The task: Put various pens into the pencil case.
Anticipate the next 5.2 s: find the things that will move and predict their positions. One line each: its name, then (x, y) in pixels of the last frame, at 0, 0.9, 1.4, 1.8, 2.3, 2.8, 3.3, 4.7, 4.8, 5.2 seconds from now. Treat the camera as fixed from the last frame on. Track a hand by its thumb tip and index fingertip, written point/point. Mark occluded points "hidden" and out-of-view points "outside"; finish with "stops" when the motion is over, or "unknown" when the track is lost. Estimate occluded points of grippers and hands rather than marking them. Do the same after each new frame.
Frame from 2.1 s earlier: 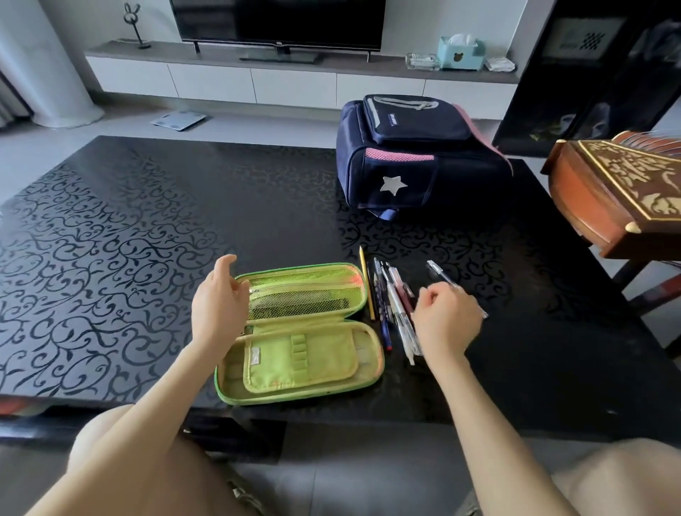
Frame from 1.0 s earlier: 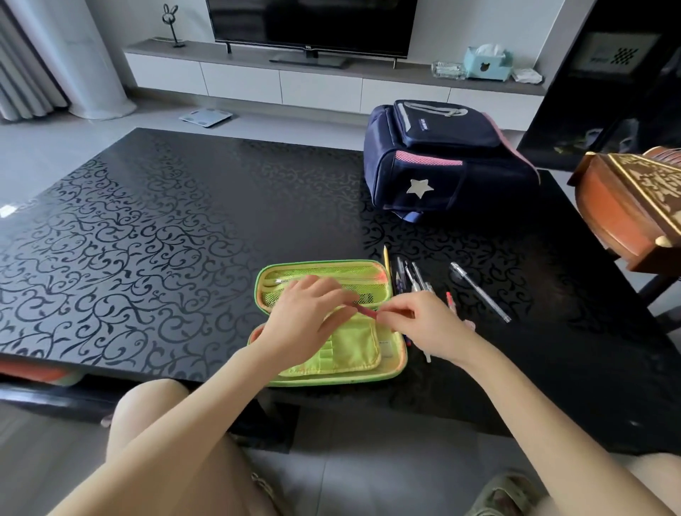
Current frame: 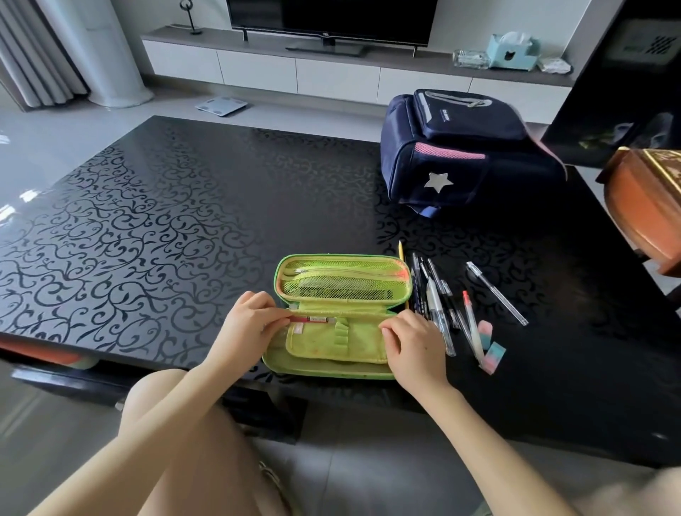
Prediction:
green pencil case: (340, 316) (336, 314) (320, 310) stops
dark red pen: (302, 318) (342, 319) (322, 313) (311, 318) stops
yellow pencil: (402, 266) (402, 266) (402, 266) (402, 266) (399, 268) (285, 292) (260, 322) (314, 323) stops
blue dotted pencil: (416, 293) (416, 293) (416, 293) (416, 293) (416, 293) (416, 293) (416, 293) (354, 267) (345, 267) (323, 276)
left hand: (285, 322)/(292, 314) (327, 318)/(326, 318) (305, 323)/(308, 315) (294, 299)/(294, 298) (300, 292)/(304, 291) (283, 292)/(289, 293) (297, 327)/(296, 322) (276, 332)/(275, 325) (276, 328)/(274, 321) (284, 297)/(288, 297)
right hand: (389, 329)/(383, 332) (386, 325)/(377, 324) (406, 304)/(416, 307) (409, 299)/(412, 298) (400, 277)/(404, 287) (346, 315)/(351, 324) (363, 331)/(366, 341) (377, 297)/(376, 305) (368, 299)/(366, 307) (345, 319)/(338, 322)

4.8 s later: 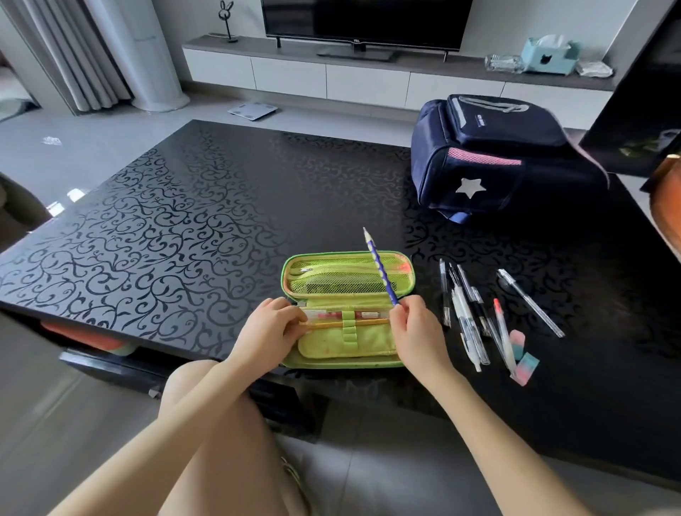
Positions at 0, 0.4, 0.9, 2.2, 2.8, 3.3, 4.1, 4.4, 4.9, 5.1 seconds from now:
blue dotted pencil: (381, 268) (362, 275) (285, 329) (337, 330) stops
clear pen with black grip: (531, 303) (531, 303) (531, 303) (531, 298) (371, 327) (294, 339) (342, 338) stops
clear pen with black grip: (445, 291) (445, 291) (445, 291) (445, 291) (445, 291) (445, 291) (446, 288) (396, 277) (316, 291) (301, 348)
left hand: (305, 326)/(304, 319) (317, 296)/(320, 296) (287, 331)/(291, 323) (325, 312)/(328, 312) (359, 323)/(359, 318) (291, 328)/(292, 328) (326, 333)/(330, 326) (343, 315)/(345, 300) (309, 308)/(317, 311) (296, 350)/(296, 348)
right hand: (398, 302)/(395, 309) (376, 320)/(369, 323) (398, 330)/(395, 331) (536, 306)/(548, 306) (395, 334)/(397, 330) (402, 344)/(401, 345) (442, 308)/(455, 318) (416, 313)/(422, 319) (378, 341)/(379, 345) (412, 341)/(409, 345)

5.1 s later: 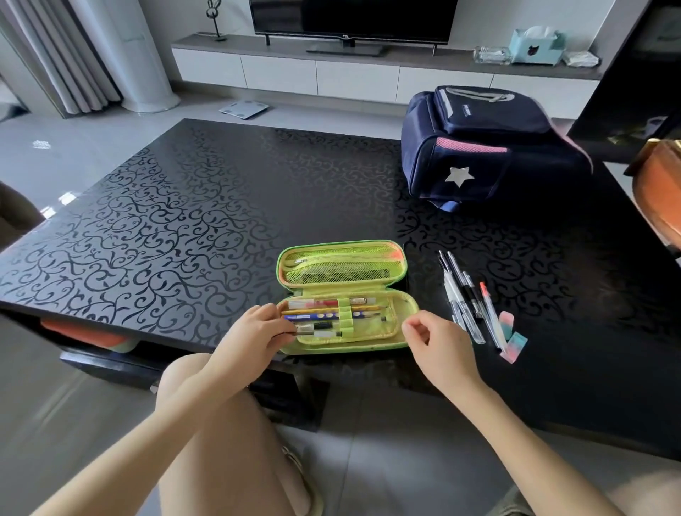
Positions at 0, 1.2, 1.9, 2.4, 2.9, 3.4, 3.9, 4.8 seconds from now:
clear pen with black grip: (298, 333) (350, 332) (337, 333) stops
bunch of white pens: (460, 310) (459, 308) (442, 282) (320, 340) (320, 341) (327, 333) stops
bunch of black pens: (459, 283) (459, 283) (459, 283) (459, 283) (459, 283) (459, 283) (469, 280) (369, 268)
red-capped pen and clear pen bunch: (491, 316) (491, 316) (491, 316) (491, 316) (491, 316) (495, 315) (504, 294) (478, 286)
left hand: (293, 336)/(293, 335) (336, 328)/(332, 318) (277, 309)/(279, 305) (284, 329)/(288, 326) (310, 324)/(310, 327) (415, 277)/(407, 285) (456, 279)/(459, 278) (362, 276)/(365, 269)
right hand: (404, 324)/(401, 328) (463, 312)/(480, 311) (451, 293)/(461, 309) (337, 333)/(343, 331) (340, 342)/(330, 327) (482, 305)/(503, 317) (494, 294)/(499, 309) (475, 288)/(478, 300)

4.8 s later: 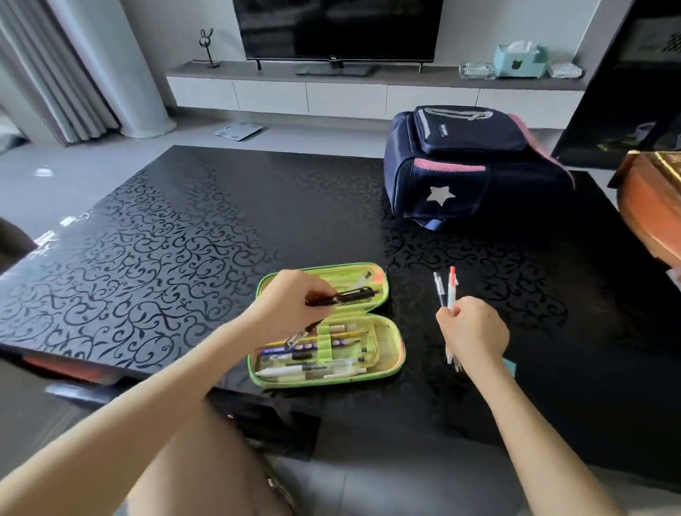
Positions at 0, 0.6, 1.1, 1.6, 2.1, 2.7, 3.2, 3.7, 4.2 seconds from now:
green pencil case: (326, 327) (326, 327) (326, 327) (304, 324) (307, 320) stops
bunch of black pens: (330, 303) (295, 351) (277, 342) stops
red-capped pen and clear pen bunch: (449, 314) (324, 312) (284, 335) (292, 327) stops
black pencil: hidden hidden hidden (382, 288) (296, 314) (298, 320) stops
pair of pink and blue erasers: (509, 368) (509, 368) (509, 368) (509, 368) (509, 368) (509, 368) (487, 353) (485, 344) (365, 328)
left hand: (333, 306)/(337, 298) (308, 348)/(312, 327) (245, 296)/(237, 298) (240, 298)/(236, 293) (254, 293)/(253, 280) (287, 332)/(293, 315) (305, 322)/(304, 311) (334, 337)/(339, 311) (263, 293)/(258, 282)
right hand: (455, 311)/(456, 325) (338, 310)/(344, 315) (308, 322)/(308, 322) (377, 305)/(393, 310) (323, 307)/(328, 306) (328, 314)/(316, 314) (463, 344)/(495, 343) (486, 351)/(497, 358) (359, 314)/(374, 317)

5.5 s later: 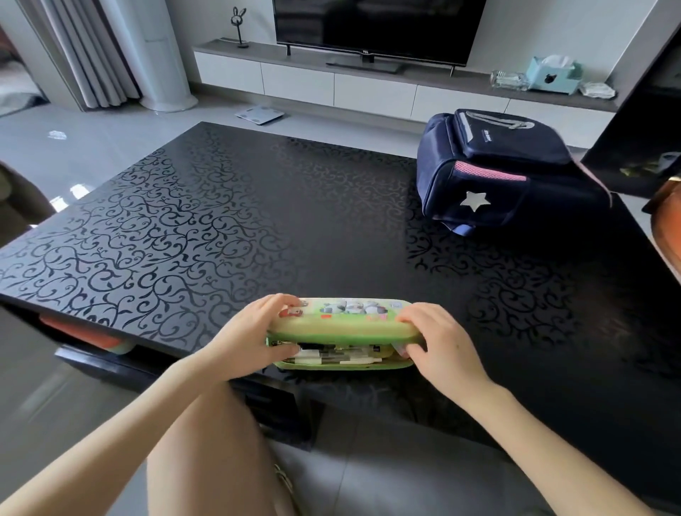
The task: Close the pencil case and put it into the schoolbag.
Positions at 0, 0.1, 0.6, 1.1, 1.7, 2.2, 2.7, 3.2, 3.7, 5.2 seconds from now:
green pencil case: (343, 333) (346, 332) (360, 328) (425, 335) (423, 335) (422, 336) (425, 339) (431, 340) (436, 355) (628, 310)
left hand: (300, 348)/(304, 305) (312, 364)/(318, 309) (321, 355)/(329, 321) (377, 274)/(390, 285) (381, 293)/(372, 302) (340, 310)/(327, 324) (392, 356)/(385, 384) (379, 367)/(420, 302) (374, 377)/(427, 313) (542, 207)/(556, 169)
right hand: (412, 346)/(399, 321) (410, 363)/(400, 332) (347, 364)/(362, 317) (384, 363)/(393, 305) (383, 366)/(391, 303) (383, 367)/(391, 308) (402, 369)/(394, 311) (372, 386)/(392, 401) (516, 408)/(528, 435) (595, 327)/(657, 303)

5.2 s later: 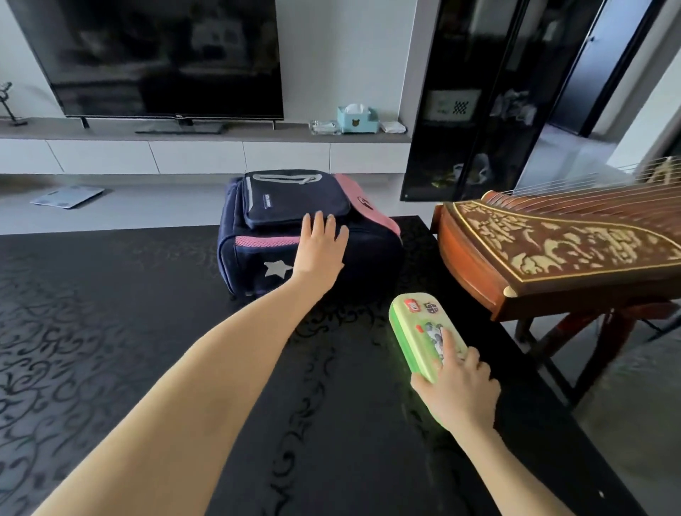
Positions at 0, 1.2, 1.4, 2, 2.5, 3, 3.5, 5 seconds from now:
green pencil case: (431, 346) (441, 355) stops
navy and pink schoolbag: (309, 234) (190, 344) (189, 347) (192, 367) (203, 365) (201, 370) (218, 382) (244, 372)
left hand: (340, 259)/(339, 221) (94, 360)/(104, 336) (84, 365)/(100, 342) (79, 389)/(95, 361) (86, 384)/(99, 360) (79, 386)/(100, 364) (117, 379)/(109, 377) (105, 310)/(100, 309)
right hand: (414, 370)/(452, 327) (310, 407)/(311, 361) (308, 369)/(307, 317) (312, 359)/(313, 356) (303, 307)/(293, 268) (276, 316)/(272, 323) (199, 328)/(206, 328) (257, 364)/(272, 333)

